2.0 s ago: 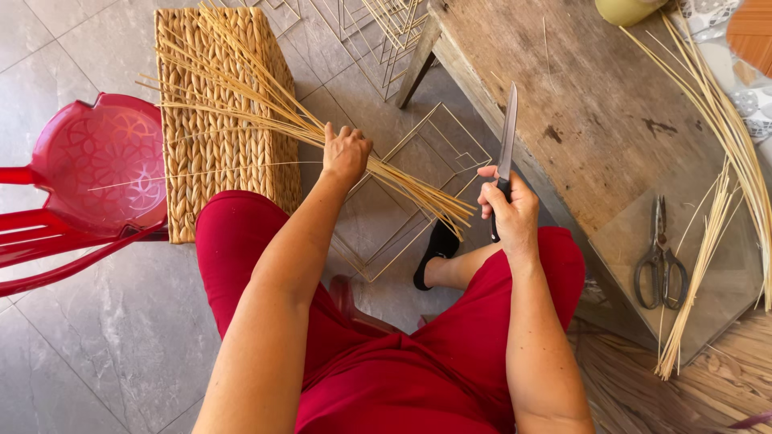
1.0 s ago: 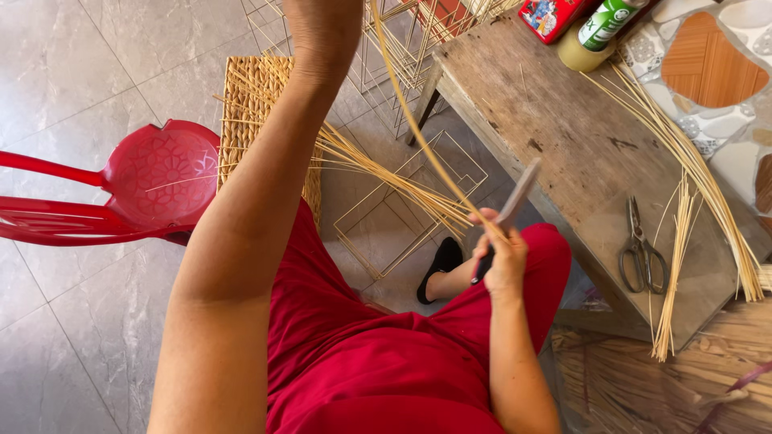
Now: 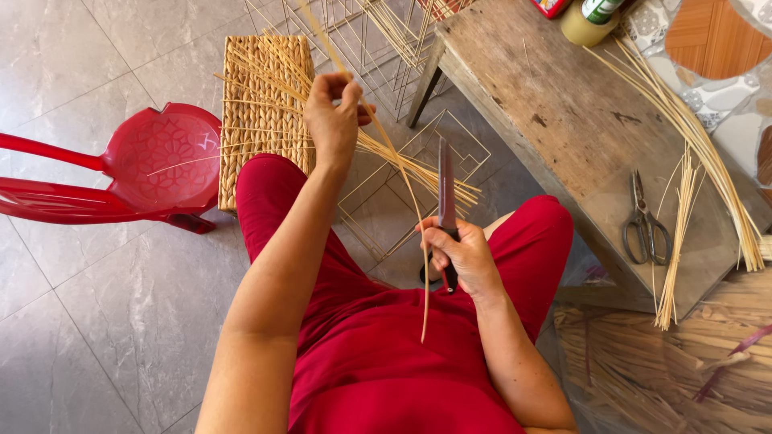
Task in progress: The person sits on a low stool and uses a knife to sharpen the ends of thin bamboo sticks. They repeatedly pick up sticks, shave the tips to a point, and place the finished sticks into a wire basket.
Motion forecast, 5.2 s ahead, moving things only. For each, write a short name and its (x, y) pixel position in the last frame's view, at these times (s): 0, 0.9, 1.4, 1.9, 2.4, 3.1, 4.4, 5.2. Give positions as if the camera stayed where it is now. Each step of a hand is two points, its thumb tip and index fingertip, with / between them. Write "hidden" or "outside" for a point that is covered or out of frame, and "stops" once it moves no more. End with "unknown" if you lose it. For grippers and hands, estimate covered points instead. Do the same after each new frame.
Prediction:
black-handled knife: (448, 217) (478, 208) (454, 246) (453, 246) (453, 246) (447, 239) (450, 226) (671, 88)
thin bamboo stick: (388, 145) (374, 169) (375, 194) (376, 195) (372, 194) (356, 183) hidden (651, 84)
left hand: (355, 85)/(352, 81) (416, 206)/(427, 184) (434, 226)/(441, 194) (437, 229)/(444, 196) (434, 225)/(445, 193) (433, 214)/(436, 185) unknown
right hand: (435, 228)/(424, 227) (487, 211)/(453, 206) (465, 263)/(456, 201) (464, 261)/(453, 203) (461, 258)/(451, 199) (458, 242)/(447, 195) (443, 212)/(432, 219) (644, 101)/(633, 94)

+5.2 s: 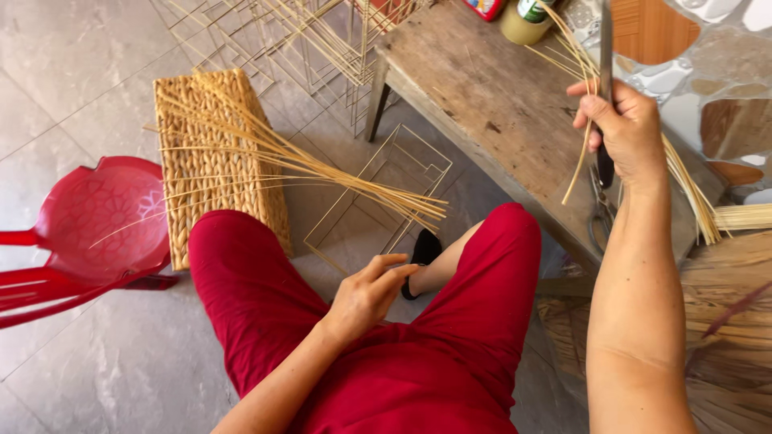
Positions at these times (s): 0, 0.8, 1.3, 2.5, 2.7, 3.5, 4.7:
black-handled knife: (606, 90) (582, 168) (438, 201) (532, 147) (550, 137) (546, 173) (392, 209)
thin bamboo stick: (587, 84) (503, 109) stops
thin bamboo stick: (259, 187) (259, 187) (256, 184) (357, 167) (537, 138) stops
thin bamboo stick: hidden hidden (290, 169) (290, 169) (290, 169) (269, 171) (321, 148)
left hand: (399, 282)/(414, 267) (347, 238)/(346, 227) (261, 184)/(268, 182) (306, 146)/(310, 130) (284, 135)/(284, 121) (232, 174)/(234, 172) (273, 216)/(279, 217)
right hand: (583, 105)/(572, 99) (569, 171)/(583, 160) (428, 196)/(421, 193) (429, 163)/(424, 159) (537, 146)/(534, 146) (533, 168)/(533, 162) (382, 204)/(369, 202)

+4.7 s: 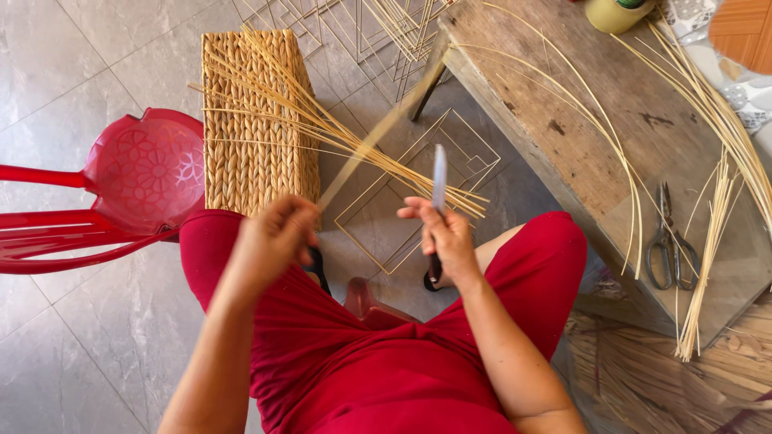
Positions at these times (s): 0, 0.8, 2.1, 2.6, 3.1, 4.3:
black-handled knife: (438, 215) (533, 202) (609, 187) (606, 188) (587, 222) (470, 281)
thin bamboo stick: (368, 142) (487, 208) (591, 102) stops
thin bamboo stick: (326, 152) (326, 152) (329, 150) (323, 170) (66, 251) (427, 187)
left hand: (309, 214)/(315, 215) (381, 316)/(387, 318) (311, 154)/(318, 147) (303, 159)/(302, 160) (178, 185)/(186, 180) (442, 362)/(473, 360)
right hand: (428, 209)/(413, 204) (511, 194)/(507, 188) (607, 176)/(603, 166) (599, 173)/(598, 164) (579, 203)/(577, 194) (453, 266)/(442, 267)

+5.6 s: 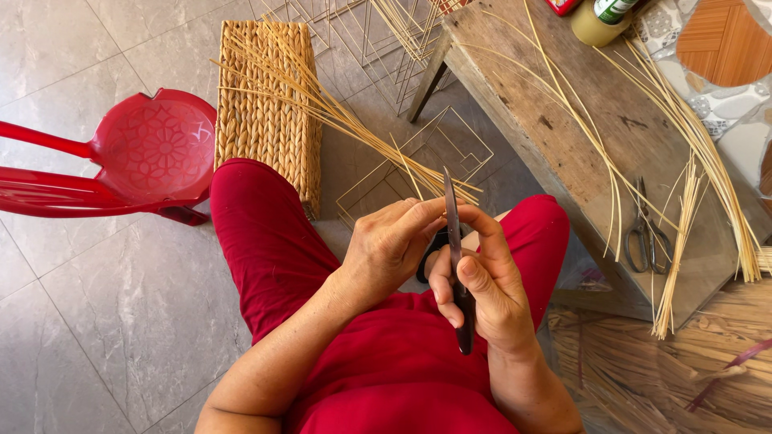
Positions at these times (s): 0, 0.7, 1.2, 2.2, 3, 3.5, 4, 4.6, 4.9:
black-handled knife: (457, 259) (458, 257) (457, 251) (456, 237) (470, 196) (516, 196) (491, 237) (459, 262) (460, 257)
thin bamboo stick: (413, 181) (408, 180) (408, 179) (437, 202) (371, 225) (272, 209) (239, 211) (412, 176) (399, 160)
thin split bamboo strip: hidden hidden hidden hidden hidden hidden hidden (427, 180) (447, 188)
left hand: (441, 223)/(449, 199) (438, 225)/(448, 198) (436, 222)/(456, 196) (436, 219)/(432, 169) (215, 349)/(221, 338) unknown
right hand: (472, 259)/(455, 207) (466, 254)/(454, 207) (463, 248)/(458, 205) (462, 229)/(453, 192) (465, 178)/(474, 149) (512, 172)/(521, 149) (491, 188)/(485, 187) (435, 249)/(437, 243) (441, 257)/(443, 248)

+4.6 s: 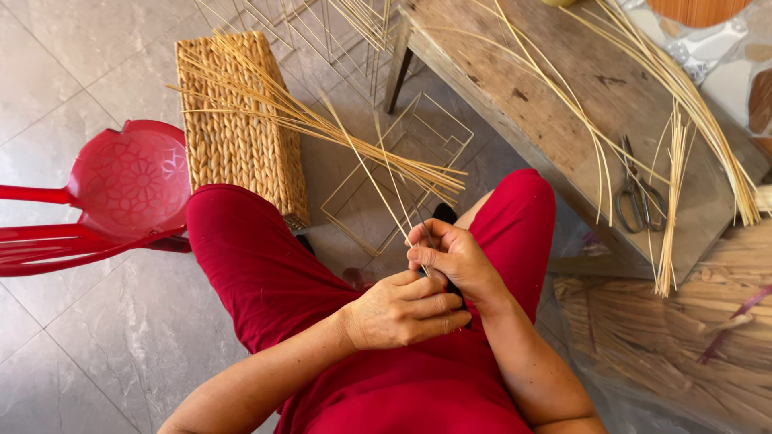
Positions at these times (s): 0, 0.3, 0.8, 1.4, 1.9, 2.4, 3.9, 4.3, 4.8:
black-handled knife: (437, 259) (439, 252) (451, 229) (693, 170) (645, 180) (474, 273) (444, 290) stops
thin bamboo stick: (374, 181) (361, 165) (319, 138) (317, 162) (350, 165) (334, 154) (424, 255) (424, 256) (418, 251)
thin split bamboo strip: (392, 181) (415, 185) (438, 164) (673, 172) (692, 175) stops
left hand: (448, 324)/(468, 315) (403, 240)/(397, 234) (393, 225)/(397, 215) (370, 214)/(361, 195) (389, 207)/(385, 188) (353, 163)/(360, 148) (430, 255)/(428, 224) (428, 255)/(424, 221) (417, 244)/(423, 217)
right hand: (411, 250)/(413, 243) (420, 255)/(421, 247) (446, 240)/(453, 212) (682, 170)/(682, 170) (642, 138)/(641, 138) (456, 274)/(454, 277) (450, 279)/(419, 229) (450, 278)/(421, 231) (443, 267)/(418, 229)

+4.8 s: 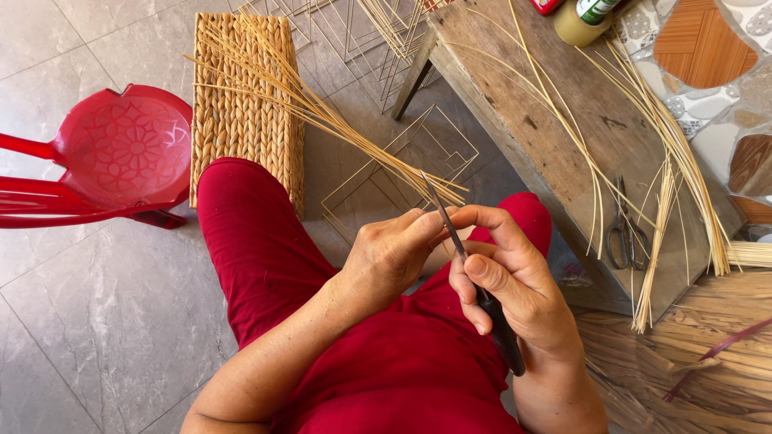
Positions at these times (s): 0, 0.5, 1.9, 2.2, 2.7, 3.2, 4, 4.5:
black-handled knife: (472, 272) (467, 267) (533, 250) (557, 250) (593, 249) (620, 255) (506, 261) (474, 255)
thin bamboo stick: (444, 241) (441, 218) (339, 186) (324, 179) (338, 175) (392, 171) (503, 162) (459, 150)
left hand: (442, 235)/(455, 209) (445, 235)/(448, 213) (141, 183)/(141, 182) (89, 182)/(101, 182) (60, 184)/(84, 185) unknown
right hand: (474, 255)/(449, 220) (473, 249)/(447, 212) (522, 223)/(523, 197) (549, 218)/(551, 196) (589, 222)/(595, 201) (617, 223)/(622, 216) (482, 252)/(459, 246) (456, 237)/(449, 233)

